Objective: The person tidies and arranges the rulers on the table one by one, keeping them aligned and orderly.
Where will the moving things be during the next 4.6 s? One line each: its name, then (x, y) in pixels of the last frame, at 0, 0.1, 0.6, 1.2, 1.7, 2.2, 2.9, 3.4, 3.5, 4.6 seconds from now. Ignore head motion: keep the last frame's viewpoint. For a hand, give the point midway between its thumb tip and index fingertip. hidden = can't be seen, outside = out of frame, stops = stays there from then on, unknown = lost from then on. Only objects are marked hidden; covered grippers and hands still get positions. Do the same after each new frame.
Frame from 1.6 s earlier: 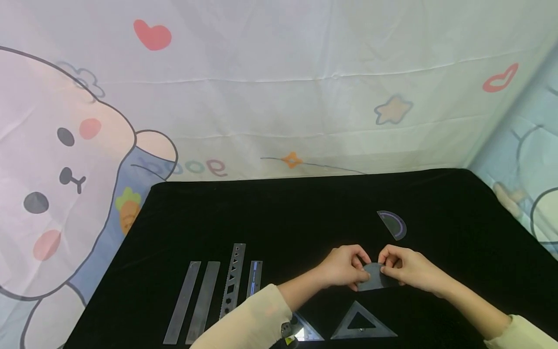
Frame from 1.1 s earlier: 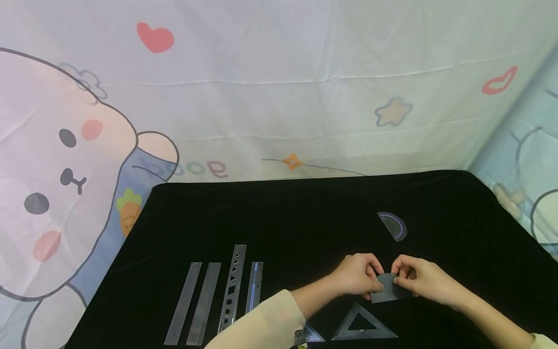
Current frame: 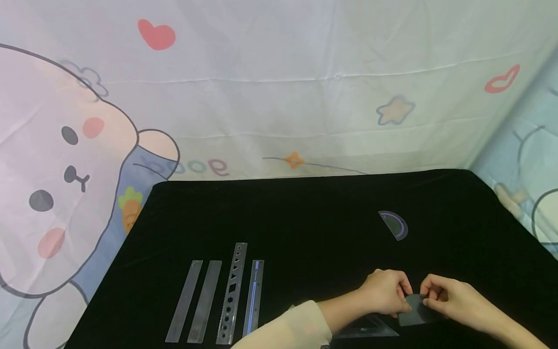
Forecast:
clear plastic protractor: (418, 311) (420, 313) (423, 319) (424, 322) stops
left hand: (399, 295) (401, 296) (405, 301) (405, 304) (405, 304) (405, 304) (406, 303) (401, 289) (399, 282) (376, 236)
right hand: (412, 292) (414, 294) (417, 300) (420, 302) (419, 303) (420, 302) (419, 299) (415, 272) (414, 263) (412, 228)

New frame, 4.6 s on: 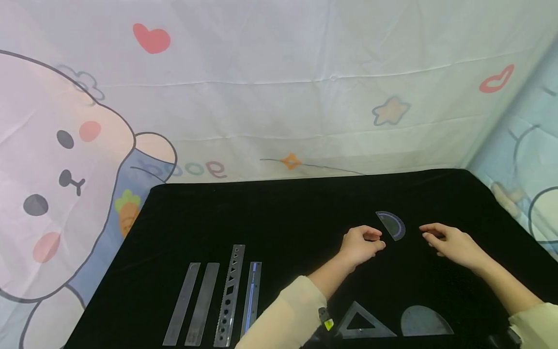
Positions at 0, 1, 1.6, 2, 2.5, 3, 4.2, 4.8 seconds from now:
protractor with purple arc: (392, 225) (392, 225) (390, 225) (386, 226) (386, 226) (384, 225) (389, 235) (394, 242)
left hand: (374, 237) (368, 218) (373, 214) (373, 215) (372, 215) (369, 215) (368, 220) (375, 232)
right hand: (410, 228) (396, 206) (390, 208) (386, 209) (384, 211) (383, 211) (381, 217) (382, 221)

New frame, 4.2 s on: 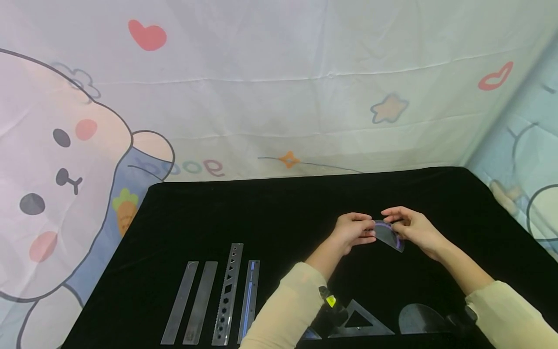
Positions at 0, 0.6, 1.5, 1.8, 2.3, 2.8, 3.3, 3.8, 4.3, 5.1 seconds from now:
protractor with purple arc: (387, 234) (392, 240) (396, 243) (400, 249) (408, 260) (423, 270) (436, 281) (446, 290) (460, 298) (472, 306)
left hand: (366, 219) (373, 230) (377, 234) (381, 241) (388, 251) (400, 260) (413, 270) (421, 279) (434, 286) (450, 293)
right hand: (379, 215) (380, 220) (391, 228) (397, 235) (403, 245) (416, 255) (428, 263) (437, 271) (449, 279) (463, 287)

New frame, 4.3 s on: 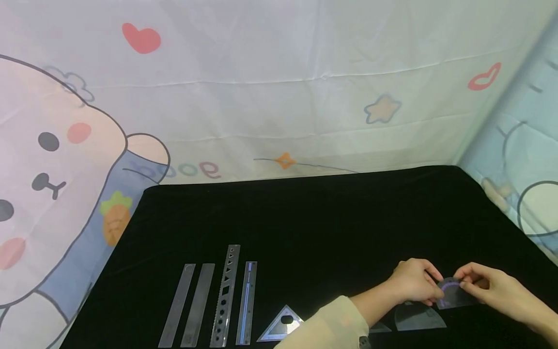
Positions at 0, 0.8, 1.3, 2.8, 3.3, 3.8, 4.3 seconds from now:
protractor with purple arc: (454, 294) (466, 302) (473, 309) stops
left hand: (429, 283) (445, 289) (451, 295) (451, 297) (442, 287) (407, 273) (364, 257)
right hand: (444, 275) (458, 283) (462, 289) (463, 291) (463, 284) (447, 269) (418, 250)

